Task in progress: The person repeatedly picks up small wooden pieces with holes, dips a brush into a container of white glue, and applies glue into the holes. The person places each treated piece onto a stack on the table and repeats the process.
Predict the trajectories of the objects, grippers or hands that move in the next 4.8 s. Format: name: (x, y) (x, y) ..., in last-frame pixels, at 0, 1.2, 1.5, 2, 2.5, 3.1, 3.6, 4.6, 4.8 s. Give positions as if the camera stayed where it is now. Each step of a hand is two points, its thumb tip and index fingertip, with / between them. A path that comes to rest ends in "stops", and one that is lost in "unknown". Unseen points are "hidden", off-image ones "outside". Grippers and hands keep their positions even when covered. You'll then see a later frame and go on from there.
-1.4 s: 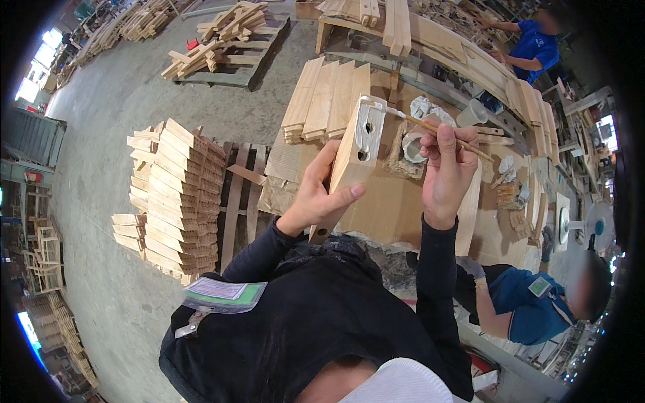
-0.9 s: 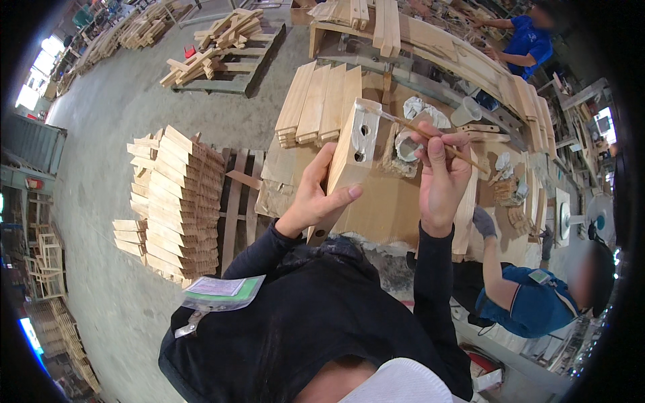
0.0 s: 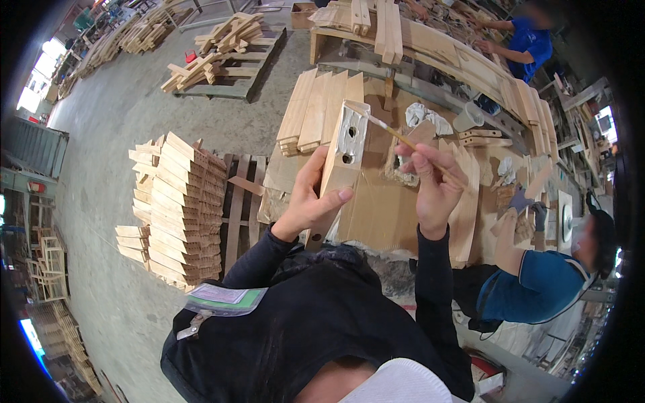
thin wooden glue brush: (413, 147) (407, 34) hidden hidden hidden hidden (441, 222) (411, 213) (447, 195)
wooden piece with two holes: (337, 171) (372, 14) (375, 10) (376, 13) (391, 31) stops
wooden piece with two holes: hidden hidden hidden hidden hidden (454, 198) (454, 198) (362, 129) (334, 137)
left hand: (351, 193)/(347, 150) (304, 120)/(316, 116) (266, 173)/(275, 170) (286, 158)/(293, 158) (278, 191)/(283, 180) (294, 200)/(299, 193) (332, 197)/(338, 191) (386, 148)/(372, 137) (342, 130)/(341, 126)
right hand: (418, 156)/(419, 150) (383, 39)/(391, 33) (374, 20)/(380, 20) (380, 19)/(381, 13) (463, 136)/(467, 123) (433, 218)/(452, 209) (427, 216)/(447, 209) (378, 212)/(399, 193) (434, 209)/(434, 185)

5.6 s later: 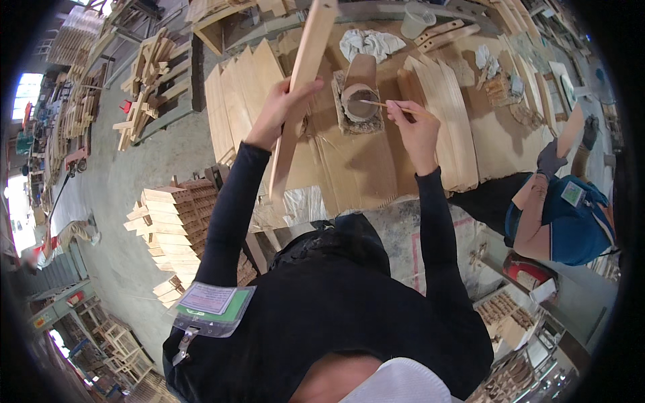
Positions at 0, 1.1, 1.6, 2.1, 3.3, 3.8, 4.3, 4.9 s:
thin wooden glue brush: (393, 106) (384, 128) (392, 122) (402, 107) (345, 118) (343, 163) (347, 181) (343, 153)
wooden piece with two holes: (299, 96) (335, 79) (269, 139) (268, 177) (261, 202) (264, 204) (265, 204) (270, 206)
left hand: (319, 87)/(318, 88) (354, 80)/(343, 76) (283, 141)/(287, 133) (280, 181)/(281, 154) (274, 216)/(284, 188) (274, 218)/(285, 191) (277, 220)/(287, 193) (280, 223)/(288, 194)
right hand: (393, 105)/(393, 105) (392, 125)/(384, 126) (399, 125)/(396, 123) (412, 116)/(406, 112) (360, 117)/(358, 113) (357, 161)/(363, 160) (365, 175)/(369, 179) (366, 147)/(367, 154)

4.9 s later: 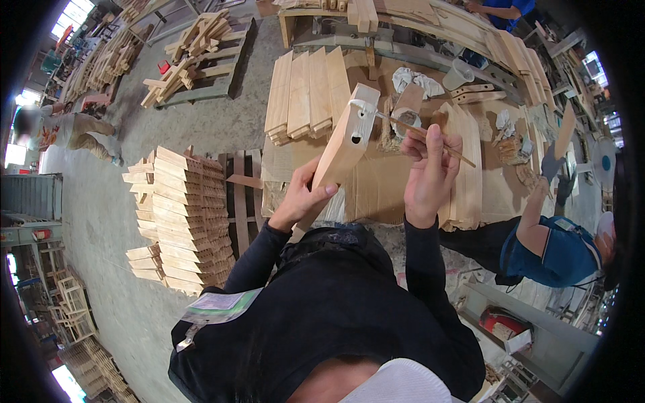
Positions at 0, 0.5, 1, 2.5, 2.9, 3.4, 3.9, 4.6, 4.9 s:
thin wooden glue brush: (417, 132) (428, 114) (466, 126) (442, 80) (450, 86) (382, 148) (346, 154) (387, 101) (380, 115)
wooden piece with two holes: (336, 164) (344, 163) (337, 165) (333, 166) (329, 160) (314, 153) (304, 152) (296, 157) (289, 159)
left hand: (335, 186)/(339, 170) (340, 190)/(343, 167) (344, 181)/(340, 156) (345, 179)/(339, 158) (341, 177)/(337, 154) (331, 178)/(330, 154) (326, 170)/(318, 148) (314, 178)/(320, 162) (311, 181)/(319, 162)
right hand: (438, 130)/(433, 139) (449, 114)/(443, 117) (465, 118)/(469, 115) (414, 74)/(426, 83) (427, 75)/(440, 85) (373, 150)/(393, 160) (346, 176)/(357, 182) (400, 108)/(410, 111) (389, 122)/(402, 123)

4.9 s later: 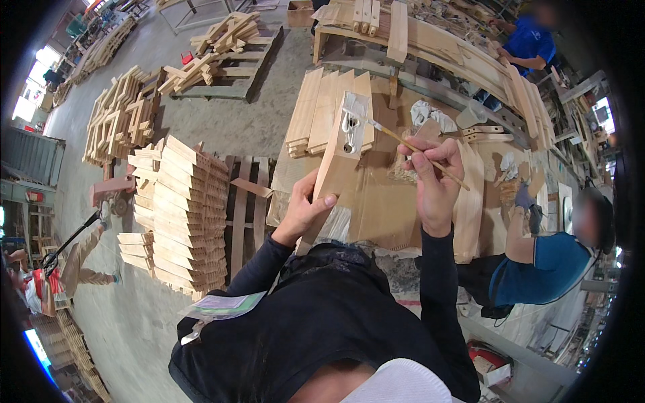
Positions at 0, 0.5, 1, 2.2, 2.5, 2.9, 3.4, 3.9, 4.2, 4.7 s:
thin wooden glue brush: (409, 146) (412, 164) (421, 137) (444, 102) hidden hidden hidden (462, 223) (468, 227) hidden
wooden piece with two holes: (331, 173) (333, 170) (342, 176) (425, 61) (412, 31) stops
left hand: (334, 197)/(340, 180) (336, 195)/(340, 179) (344, 199)/(346, 184) (352, 108)/(373, 114) (314, 169)/(325, 171) (306, 182)/(311, 183) (288, 186)/(294, 184) (326, 194)/(333, 196) (344, 188)/(351, 189) (352, 195)/(358, 197)
right hand: (416, 153)/(428, 156) (422, 169)/(434, 171) (437, 137)/(441, 149) (424, 102)/(433, 93) (429, 50)/(428, 51) (407, 47)/(413, 36) (457, 193)/(471, 183) (451, 218)/(463, 210) stops

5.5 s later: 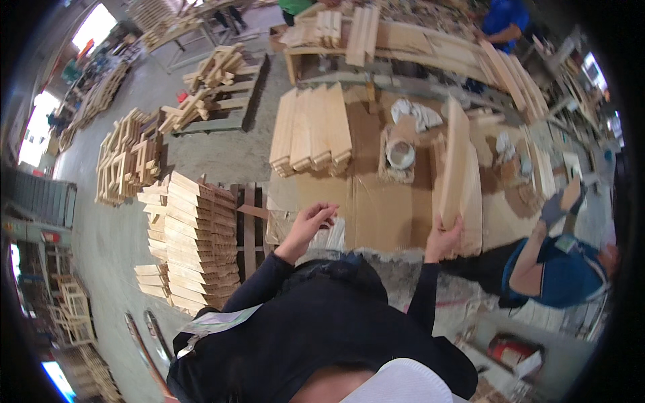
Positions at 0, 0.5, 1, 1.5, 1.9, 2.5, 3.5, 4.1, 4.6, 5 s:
thin wooden glue brush: hidden (426, 190) (422, 167) (420, 168) (417, 175) (420, 179) (412, 142) (403, 132) (394, 159) (388, 163)
wooden piece with two holes: (453, 166) (319, 164) (295, 166) (306, 167) (313, 166) (319, 167) (331, 179) (326, 182) (324, 181) (321, 180)
left hand: (331, 209)/(338, 207) (318, 146)/(320, 144) (298, 172)/(306, 161) (311, 177)/(315, 169) (317, 180)/(323, 174) (322, 183)/(329, 177) (335, 195)/(339, 188) (333, 197)/(337, 188) (329, 197)/(335, 188) (327, 196)/(333, 187)
right hand: (438, 215)/(457, 213) (395, 210)/(400, 192) (422, 164)/(418, 165) (419, 164)/(417, 169) (420, 170)/(415, 174) (425, 180)/(423, 178) (432, 141)/(426, 147) (413, 134)/(413, 134) (409, 156)/(412, 161) (406, 158)/(408, 168)

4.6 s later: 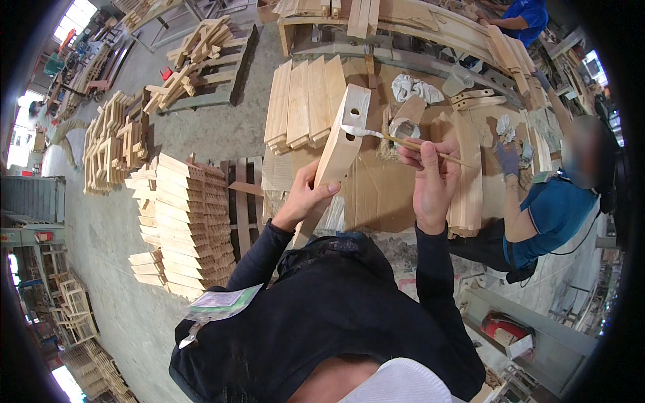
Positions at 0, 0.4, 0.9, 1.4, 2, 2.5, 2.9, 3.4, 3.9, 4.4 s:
thin wooden glue brush: (411, 146) (405, 150) (411, 114) (440, 116) (434, 93) (433, 81) (424, 77) (411, 99) (400, 142) (395, 99)
wooden piece with two holes: (332, 166) (329, 165) (334, 167) (332, 163) (332, 164) (336, 164) (335, 164) (317, 167) (317, 166) (313, 159)
left hand: (338, 184)/(341, 171) (335, 182)/(339, 170) (339, 187)/(341, 171) (336, 181)/(341, 168) (342, 179)/(342, 162) (345, 180)/(344, 161) (341, 181)/(341, 160) (319, 185)/(335, 176) (319, 183)/(333, 174) (320, 155)/(329, 155)
right hand: (428, 145)/(430, 149) (426, 147)/(426, 156) (435, 114)/(431, 124) (464, 110)/(458, 110) (407, 92)/(419, 99) (411, 79)/(423, 83) (401, 70)/(414, 74) (441, 99)/(436, 102) (429, 139)/(425, 139) (423, 105)/(415, 101)

